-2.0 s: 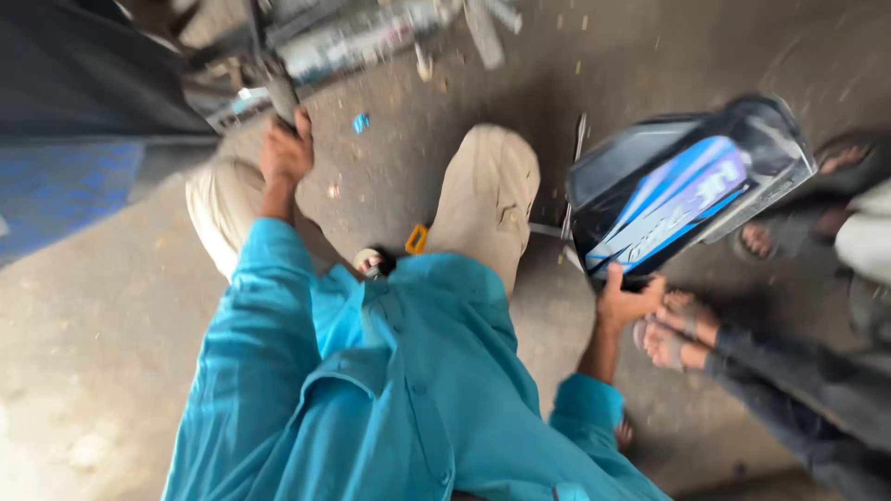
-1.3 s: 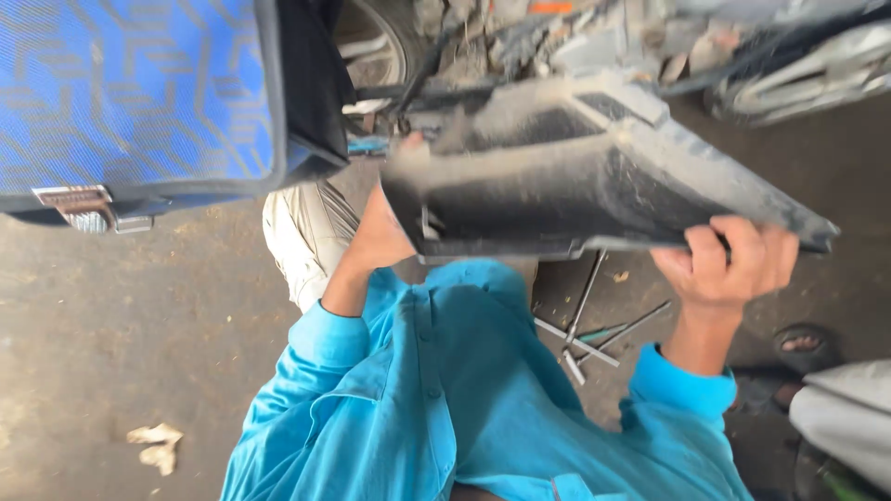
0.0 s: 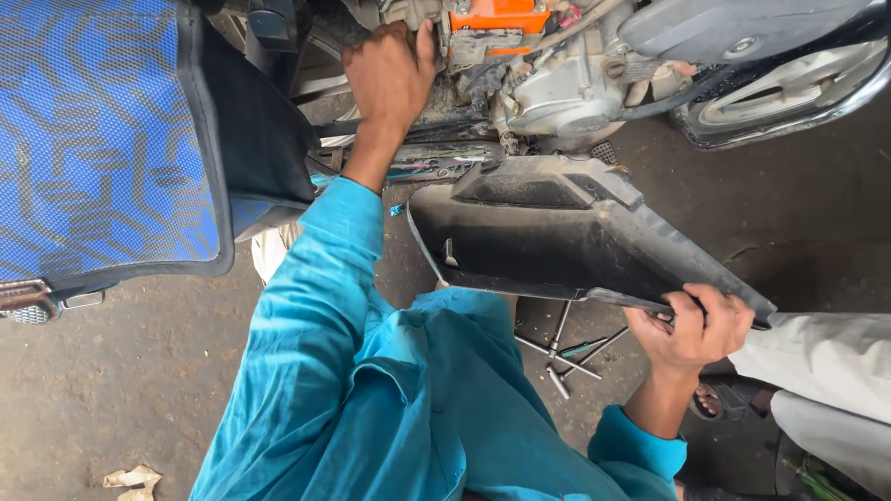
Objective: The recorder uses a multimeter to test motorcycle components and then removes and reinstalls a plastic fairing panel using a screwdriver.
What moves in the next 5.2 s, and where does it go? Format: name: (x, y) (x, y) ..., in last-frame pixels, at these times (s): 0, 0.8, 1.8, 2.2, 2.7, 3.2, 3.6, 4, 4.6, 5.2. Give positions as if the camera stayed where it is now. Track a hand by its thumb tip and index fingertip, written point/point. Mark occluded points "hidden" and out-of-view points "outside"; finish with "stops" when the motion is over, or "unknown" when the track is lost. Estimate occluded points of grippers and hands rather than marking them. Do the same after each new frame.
black plastic fairing panel with blue HF Deluxe decal: (575, 234) (547, 231) (528, 233) (522, 233) (531, 226) (522, 222) (525, 220) (544, 182) (536, 183) (524, 180)
left hand: (426, 23)/(407, 42) (404, 12)/(394, 11) (420, 9)/(413, 4) (402, 7)/(414, 21) (415, 16)/(414, 35) (398, 9)/(406, 38) (393, 40)/(400, 56) (393, 241)/(376, 134) (395, 210)/(363, 122) (383, 199)/(356, 101)
right hand: (641, 283)/(669, 301) (611, 269)/(641, 286) (593, 263)/(627, 278) (589, 262)/(622, 276) (605, 260)/(631, 275) (592, 257)/(624, 267) (594, 255)/(626, 260) (631, 233)/(641, 243) (644, 271)/(803, 273) (616, 248)/(711, 199)

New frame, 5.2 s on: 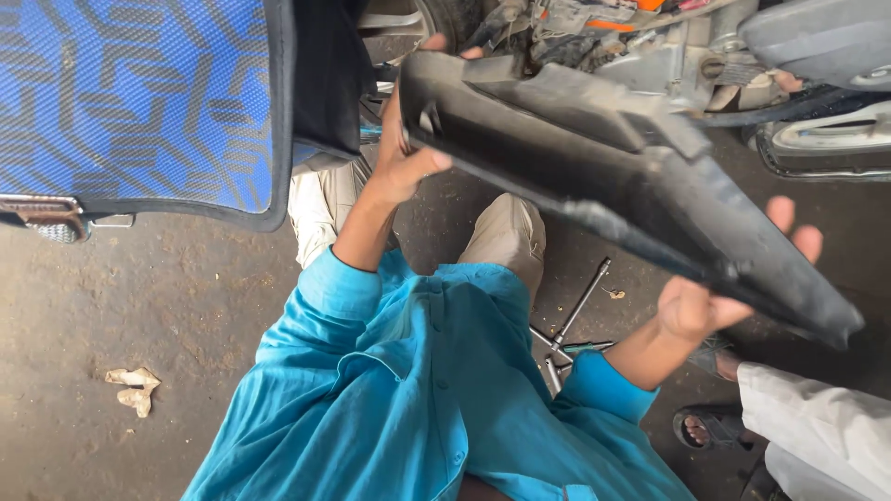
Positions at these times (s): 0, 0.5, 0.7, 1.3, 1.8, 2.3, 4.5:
black plastic fairing panel with blue HF Deluxe decal: (613, 174) (592, 54) (599, 33) (599, 11) (602, 14) (624, 27) hidden
left hand: (451, 164)/(439, 42) outside outside outside outside (463, 10)/outside (503, 284)/(500, 282)
right hand: (695, 270)/(820, 239) (703, 100)/(714, 89) (714, 65)/(725, 52) (755, 17)/(752, 10) (749, 30)/(746, 21) (751, 47)/(744, 36) (532, 492)/(537, 490)

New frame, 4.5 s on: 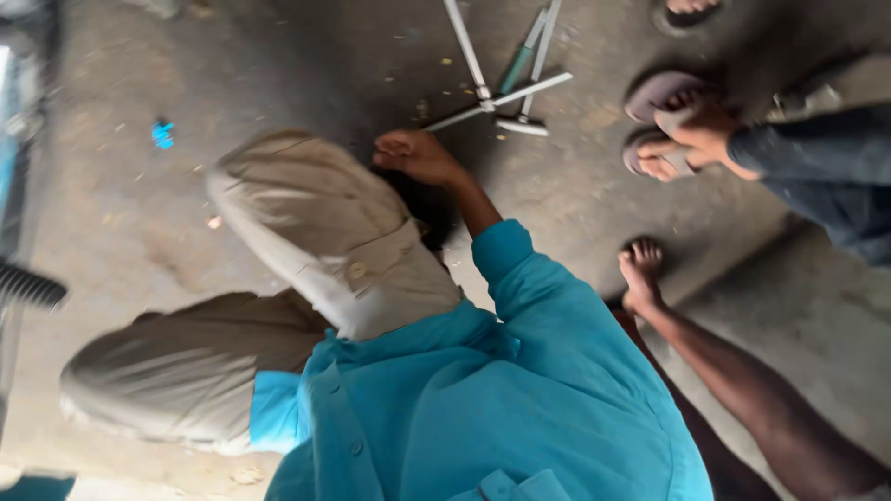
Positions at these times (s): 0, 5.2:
right hand: (625, 259)/(629, 252) outside

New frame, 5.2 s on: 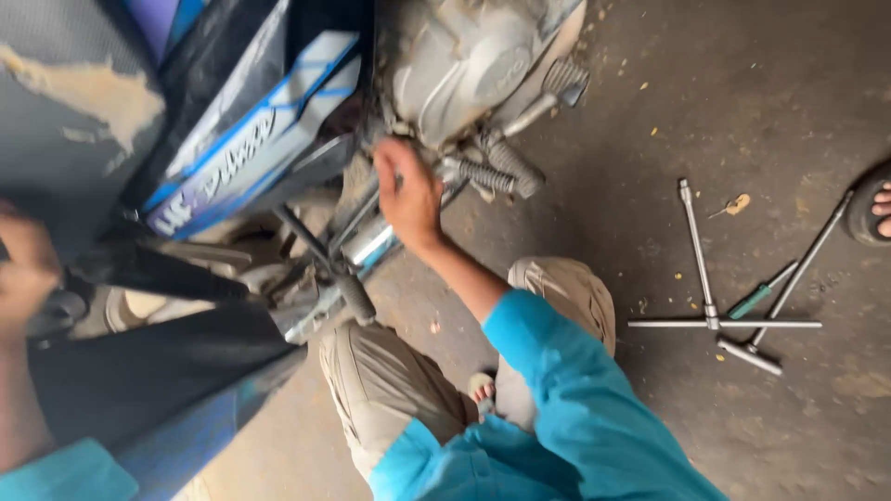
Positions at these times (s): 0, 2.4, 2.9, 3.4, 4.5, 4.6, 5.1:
black plastic fairing panel with blue HF Deluxe decal: (258, 132) hidden hidden (197, 224) (246, 136) stops
green-handled screwdriver: (762, 291) (762, 291) (756, 284) (530, 268) (417, 131) (423, 127) (414, 138)
right hand: (379, 155)/(384, 143) (440, 233)/(436, 220) (723, 287)/(741, 304) (553, 287)/(544, 281) (417, 158)/(424, 137) (416, 155)/(422, 135) (408, 154)/(414, 143)

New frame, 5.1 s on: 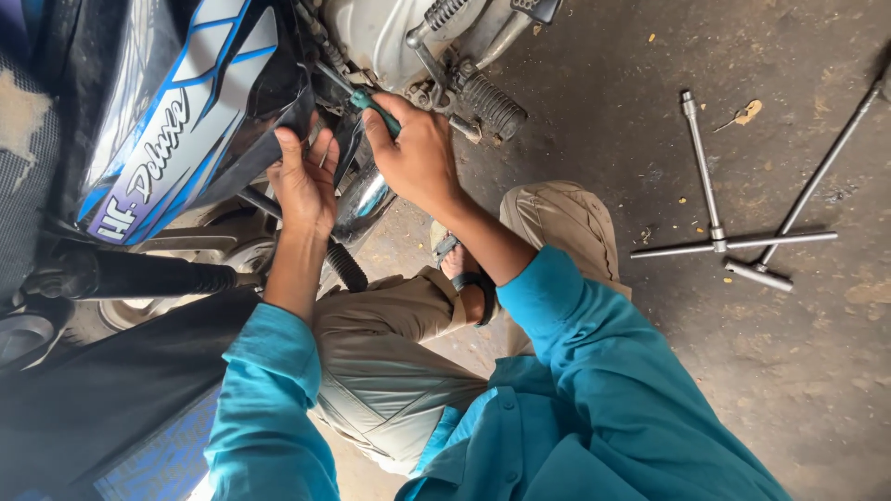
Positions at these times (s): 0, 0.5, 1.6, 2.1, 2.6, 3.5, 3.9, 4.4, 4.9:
black plastic fairing panel with blue HF Deluxe decal: (188, 118) (189, 122) (179, 165) stops
green-handled screwdriver: (356, 96) (351, 100) (346, 123) (351, 111) (351, 113) (342, 113) (340, 115) (341, 110) (344, 118)
left hand: (280, 132)/(300, 116) (280, 132)/(296, 117) (336, 104)/(365, 97) (312, 115)/(317, 98) (316, 110)/(327, 105) (333, 90)/(350, 81) (326, 94)/(344, 83) (315, 116)/(315, 89) (313, 125)/(314, 102)
right hand: (370, 111)/(376, 96) (365, 101)/(361, 110) (358, 95)/(353, 103) (359, 95)/(365, 121) (347, 91)/(347, 109) (360, 97)/(355, 123) (354, 93)/(344, 114) (355, 87)/(350, 115) (352, 98)/(356, 114)

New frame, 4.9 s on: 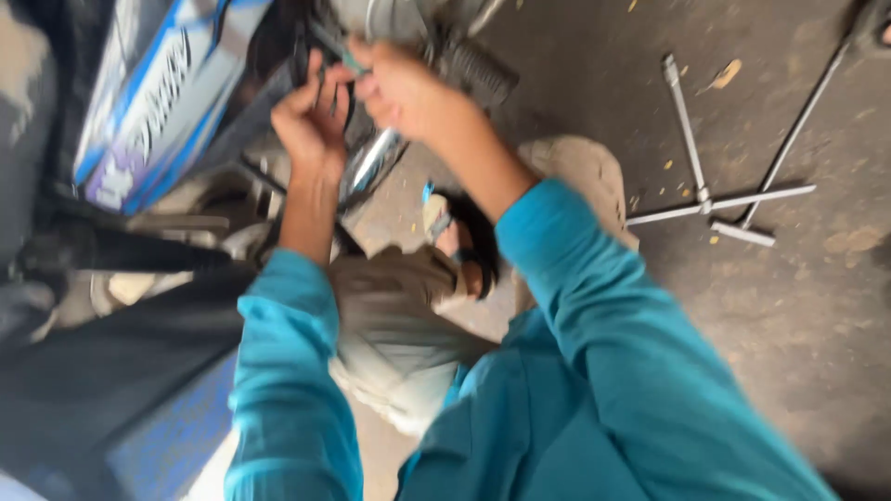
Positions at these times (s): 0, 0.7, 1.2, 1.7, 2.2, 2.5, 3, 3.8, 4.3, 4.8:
green-handled screwdriver: (348, 57) (351, 41) (357, 41) (349, 35) (349, 36) (343, 39) (345, 27) (445, 171) (467, 198) (468, 199)
long metal T-wrench with short handle: (794, 132) (794, 132) (794, 132) (794, 132) (794, 132) (794, 132) (794, 132) (794, 132) (787, 159) (766, 186)
left hand: (306, 86)/(306, 62) (311, 73)/(316, 58) (316, 75)/(320, 60) (318, 72)/(324, 59) (316, 72)/(323, 60) (325, 79)/(333, 72) (371, 103)/(372, 98) (454, 141)/(460, 158) (473, 182)/(484, 193) (476, 183)/(487, 189)
right hand: (347, 53)/(352, 70) (340, 34)/(365, 45) (355, 46)/(371, 49) (343, 36)/(366, 37) (345, 54)/(364, 40) (336, 38)/(350, 51) (337, 28)/(363, 42) (623, 160)/(637, 137) (776, 160)/(805, 158) (746, 217)/(753, 218)

